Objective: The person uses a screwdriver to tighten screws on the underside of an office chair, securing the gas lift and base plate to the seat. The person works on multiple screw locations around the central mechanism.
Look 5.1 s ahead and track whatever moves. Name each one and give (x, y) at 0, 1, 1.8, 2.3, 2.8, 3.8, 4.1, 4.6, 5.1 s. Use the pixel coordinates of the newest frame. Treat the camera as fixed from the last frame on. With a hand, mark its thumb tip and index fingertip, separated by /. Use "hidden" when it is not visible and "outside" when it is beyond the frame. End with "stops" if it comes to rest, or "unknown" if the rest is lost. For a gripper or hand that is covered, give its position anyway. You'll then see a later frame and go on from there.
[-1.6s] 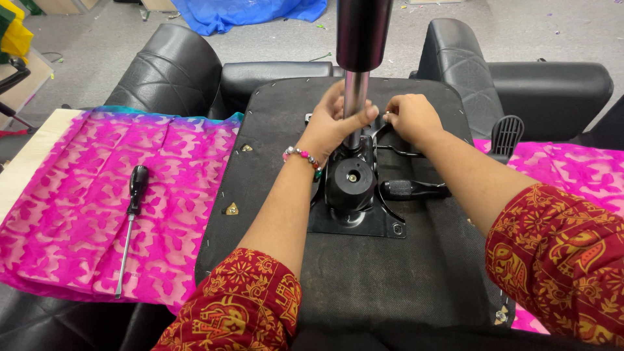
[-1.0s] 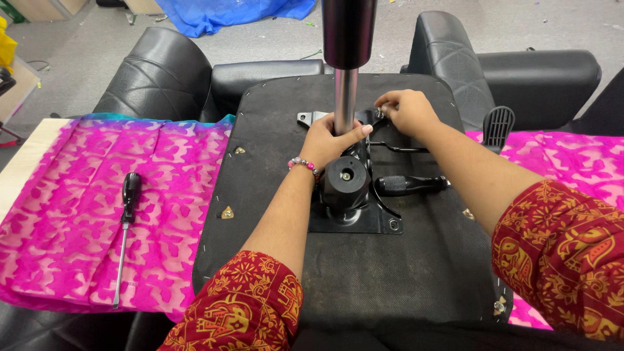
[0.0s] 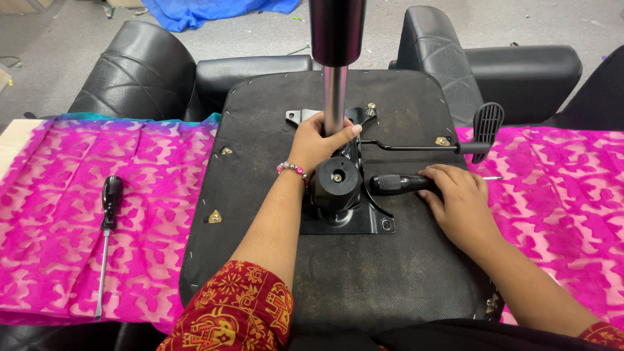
screwdriver with ribbed black handle: (427, 182) (479, 81) (424, 49) (408, 48) (400, 55) (393, 56) (386, 49) (376, 46) (369, 47)
left hand: (357, 131)/(348, 130) (427, 130)/(415, 120) (386, 96)/(368, 86) (367, 101)/(360, 100) (380, 98)/(366, 103) (369, 103)/(361, 100) (372, 102)/(363, 100) (378, 90)/(369, 95) (374, 91)/(362, 94)
right hand: (421, 193)/(424, 172) (464, 100)/(469, 76) (412, 66)/(414, 53) (395, 62)/(399, 58) (386, 71)/(395, 71) (379, 70)/(383, 67) (374, 68)/(374, 69) (369, 71)/(367, 74) (364, 80)/(373, 78)

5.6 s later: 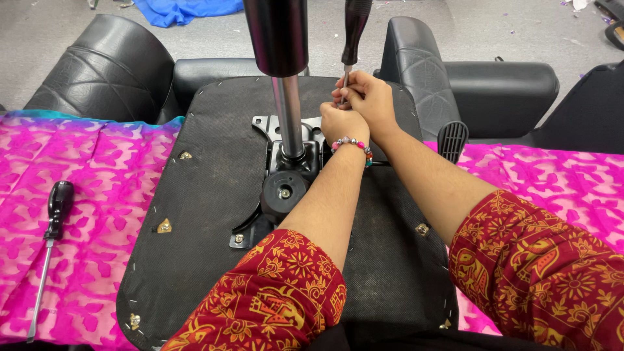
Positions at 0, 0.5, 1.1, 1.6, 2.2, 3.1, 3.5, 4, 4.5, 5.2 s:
left hand: (347, 102)/(340, 108) (341, 96)/(342, 106) (338, 97)/(334, 108) (341, 98)/(330, 106) (341, 98)/(332, 107) (311, 99)/(321, 107) (314, 104)/(319, 106) (349, 80)/(342, 75) (354, 78)/(346, 78) (354, 82)/(346, 79)
right hand: (341, 89)/(338, 86) (337, 95)/(334, 88) (331, 96)/(343, 94) (334, 97)/(339, 91) (339, 95)/(335, 94) (342, 97)/(340, 95) (334, 103)/(347, 100) (349, 101)/(346, 94) (344, 101)/(341, 98) (342, 104)/(344, 102)

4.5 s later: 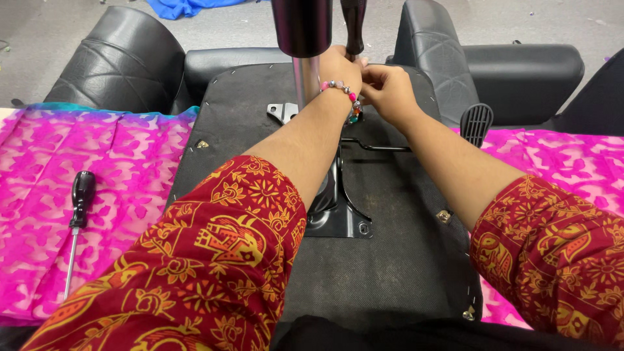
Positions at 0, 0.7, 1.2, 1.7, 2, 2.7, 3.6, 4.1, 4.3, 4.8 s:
left hand: (365, 59)/(357, 60) (366, 63)/(357, 60) (363, 67)/(359, 66) (366, 59)/(357, 56) (366, 60)/(357, 57) (364, 59)/(349, 48) (374, 54)/(357, 47) (363, 59)/(350, 42) (374, 58)/(359, 47) (364, 59)/(355, 45)
right hand: (356, 84)/(352, 80) (354, 87)/(356, 85) (357, 88)/(356, 85) (353, 88)/(361, 83) (357, 98)/(355, 89) (357, 98)/(355, 86) (354, 95)/(359, 86) (356, 96)/(356, 85) (354, 97)/(359, 87) (356, 92)/(354, 78)

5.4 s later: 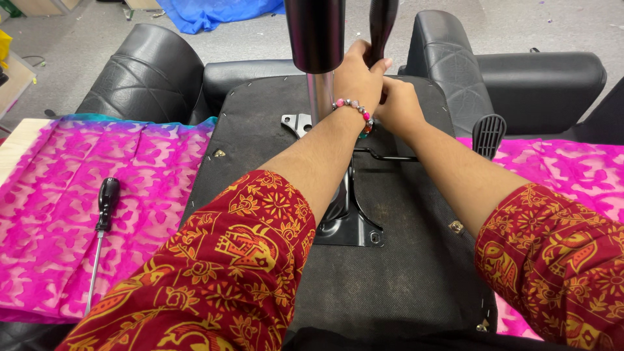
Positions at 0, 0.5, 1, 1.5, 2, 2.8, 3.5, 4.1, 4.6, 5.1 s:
left hand: (389, 57)/(374, 49) (394, 56)/(364, 40) (383, 55)/(374, 43) (385, 54)/(367, 48) (391, 58)/(370, 50) (390, 56)/(368, 46) (396, 58)/(367, 37) (382, 58)/(369, 41) (389, 59)/(368, 52) (375, 58)/(366, 43)
right hand: (366, 104)/(369, 89) (371, 100)/(375, 89) (368, 103)/(371, 91) (368, 100)/(369, 89) (366, 103)/(372, 92) (369, 98)/(370, 89) (372, 92)/(367, 88) stops

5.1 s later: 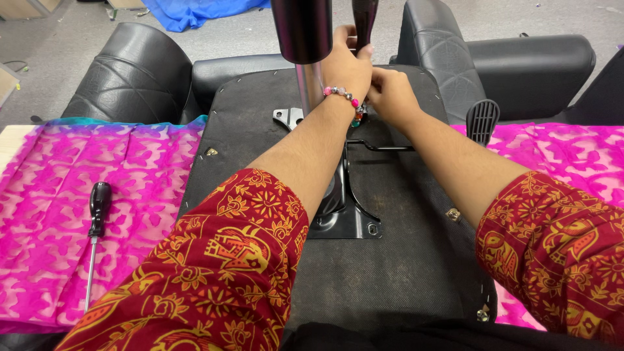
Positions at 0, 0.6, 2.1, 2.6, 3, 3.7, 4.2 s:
left hand: (367, 50)/(357, 35) (362, 49)/(353, 32) (365, 46)/(361, 36) (374, 51)/(362, 35) (368, 50)/(359, 30) (382, 50)/(367, 34) (377, 52)/(361, 40)
right hand: (364, 85)/(359, 80) (362, 81)/(360, 68) (361, 97)/(362, 86) (365, 101)/(370, 93) (362, 94)/(363, 82) (359, 95)/(365, 84) (362, 93)/(368, 84)

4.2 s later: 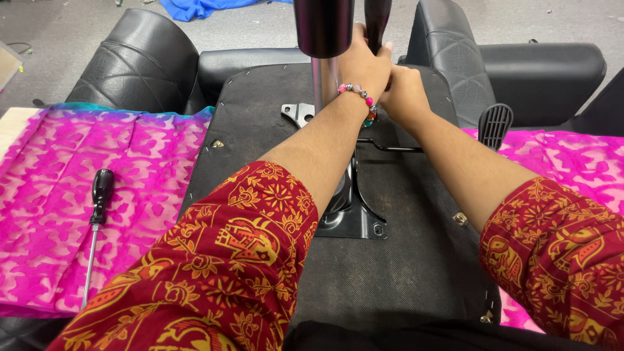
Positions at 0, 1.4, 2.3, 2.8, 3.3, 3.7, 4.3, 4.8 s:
right hand: (370, 88)/(377, 80) (374, 83)/(374, 76) (373, 79)/(374, 62) (375, 81)/(380, 73) (371, 83)/(372, 73) (372, 84)/(377, 76) (365, 92)/(369, 79) (370, 92)/(374, 78)

